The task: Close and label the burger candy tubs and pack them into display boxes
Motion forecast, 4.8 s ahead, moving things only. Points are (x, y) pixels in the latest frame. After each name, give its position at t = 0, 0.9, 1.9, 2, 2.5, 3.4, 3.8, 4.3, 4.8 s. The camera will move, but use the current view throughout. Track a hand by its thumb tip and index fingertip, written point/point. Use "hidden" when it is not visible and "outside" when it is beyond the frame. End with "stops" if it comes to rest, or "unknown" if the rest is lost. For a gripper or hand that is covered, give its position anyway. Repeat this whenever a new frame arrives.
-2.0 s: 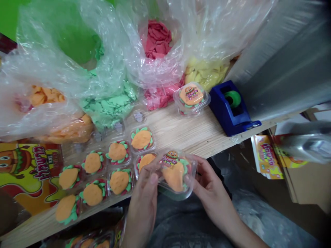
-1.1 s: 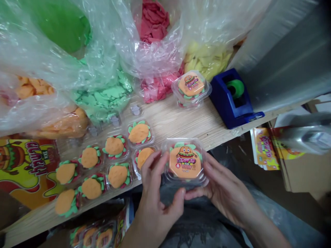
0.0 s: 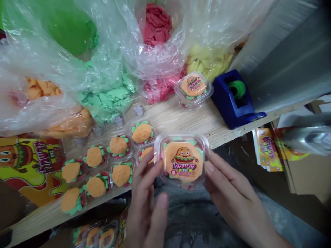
clear burger candy tub with labeled lid: (182, 161) (188, 174) (195, 171) (188, 168) (188, 171) (189, 171) (181, 172) (176, 174) (173, 177)
left hand: (161, 185)/(161, 164) (167, 187)/(162, 162) (153, 200)/(153, 176) (153, 198)/(149, 172) (152, 193)/(135, 172) (160, 183)/(165, 165) (157, 172)/(162, 164) (147, 176)/(157, 167) unknown
right hand: (204, 162)/(196, 143) (208, 172)/(201, 152) (213, 176)/(209, 155) (211, 176)/(208, 155) (211, 179)/(210, 154) (212, 159)/(185, 146) (209, 162)/(184, 149) (203, 170)/(185, 149) (194, 178)/(188, 151)

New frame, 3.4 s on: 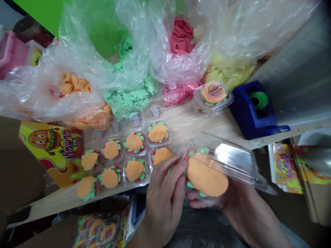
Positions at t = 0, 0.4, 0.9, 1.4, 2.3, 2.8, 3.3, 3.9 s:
clear burger candy tub with labeled lid: (208, 174) (200, 174) (195, 175) (194, 177) (196, 170) (206, 178) (194, 194) (197, 211)
left hand: (177, 181)/(186, 164) (174, 170)/(181, 163) (166, 173)/(176, 166) unknown
right hand: (233, 165)/(202, 150) (231, 167)/(203, 152) (225, 174)/(205, 152) (215, 181)/(209, 154) (219, 172)/(210, 146) (225, 177)/(217, 157) (210, 192)/(200, 178) (207, 205)/(195, 200)

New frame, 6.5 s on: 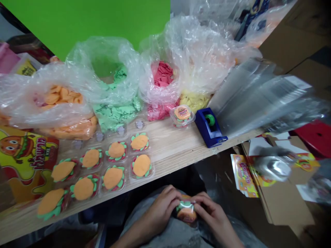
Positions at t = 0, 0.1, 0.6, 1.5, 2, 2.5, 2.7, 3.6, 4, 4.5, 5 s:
clear burger candy tub with labeled lid: (186, 209) (187, 209) (192, 212) (195, 194) (197, 201) (201, 206) (201, 209) (204, 214) (207, 198) (198, 209) (197, 214)
left hand: (179, 201)/(184, 207) (181, 203)/(188, 207) (190, 202)/(191, 208) (186, 187)/(190, 187) (188, 193)/(192, 196) (195, 201)/(197, 207) (195, 201)/(197, 207) (198, 203)/(200, 208) (202, 187)/(204, 189) (196, 199)/(199, 204) (193, 205)/(197, 211)
right hand: (194, 204)/(190, 205) (194, 205)/(193, 209) (197, 206)/(194, 209) (206, 191)/(201, 190) (204, 195)/(199, 198) (202, 201)/(199, 204) (200, 198)/(197, 204) (203, 202)/(204, 208) (212, 184)/(210, 189) (200, 201)/(204, 204) (198, 208)/(203, 211)

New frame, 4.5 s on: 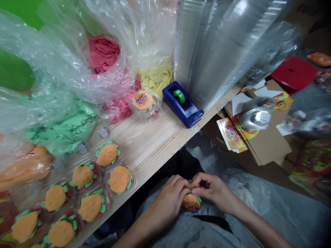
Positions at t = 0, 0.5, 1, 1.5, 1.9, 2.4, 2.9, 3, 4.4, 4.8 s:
clear burger candy tub with labeled lid: (191, 199) (191, 204) (186, 181) (186, 194) (182, 194) (177, 191) (173, 195) (169, 193) (171, 207) (169, 207)
left hand: (187, 189)/(191, 192) (186, 195)/(191, 199) (168, 172)/(170, 178) (160, 209)/(159, 190) (162, 205)/(167, 193) (158, 190)/(163, 192) (147, 190)/(151, 196) (144, 185)/(148, 192) (176, 224)/(166, 185) (178, 220)/(171, 189)
right hand: (191, 190)/(196, 190) (190, 199)/(197, 197) (200, 197)/(186, 159) (189, 240)/(186, 165) (184, 227)/(176, 175) (178, 222)/(176, 163) (180, 228)/(180, 161) (179, 232)/(181, 153) unknown

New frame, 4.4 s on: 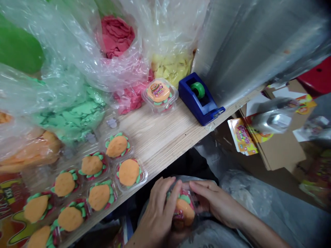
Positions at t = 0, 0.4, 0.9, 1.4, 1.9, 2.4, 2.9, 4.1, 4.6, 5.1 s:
clear burger candy tub with labeled lid: (182, 206) (182, 207) (183, 205) (186, 204) (185, 204) (185, 211) hidden (179, 197) (188, 206) (193, 206)
left hand: (185, 223)/(178, 183) (192, 222)/(185, 189) (179, 202)/(183, 189) (180, 201)/(186, 194) (182, 201)/(186, 198) (187, 200)/(185, 209) (188, 205)/(186, 212) (160, 203)/(163, 186) (172, 212)/(179, 201) (188, 203)/(192, 199)

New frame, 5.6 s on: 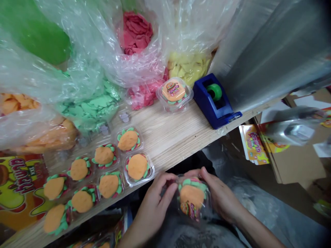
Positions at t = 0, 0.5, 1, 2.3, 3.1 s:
clear burger candy tub with labeled lid: (192, 198) (194, 219) (192, 228) (185, 174) (176, 172)
left hand: (175, 185)/(178, 180) (173, 203)/(176, 204) (177, 207)/(177, 214) (149, 193)/(151, 185) (146, 176)/(148, 175)
right hand: (201, 169)/(185, 179) (207, 201)/(186, 196) (188, 195)/(182, 210) (207, 192)/(202, 185) (197, 192)/(198, 195)

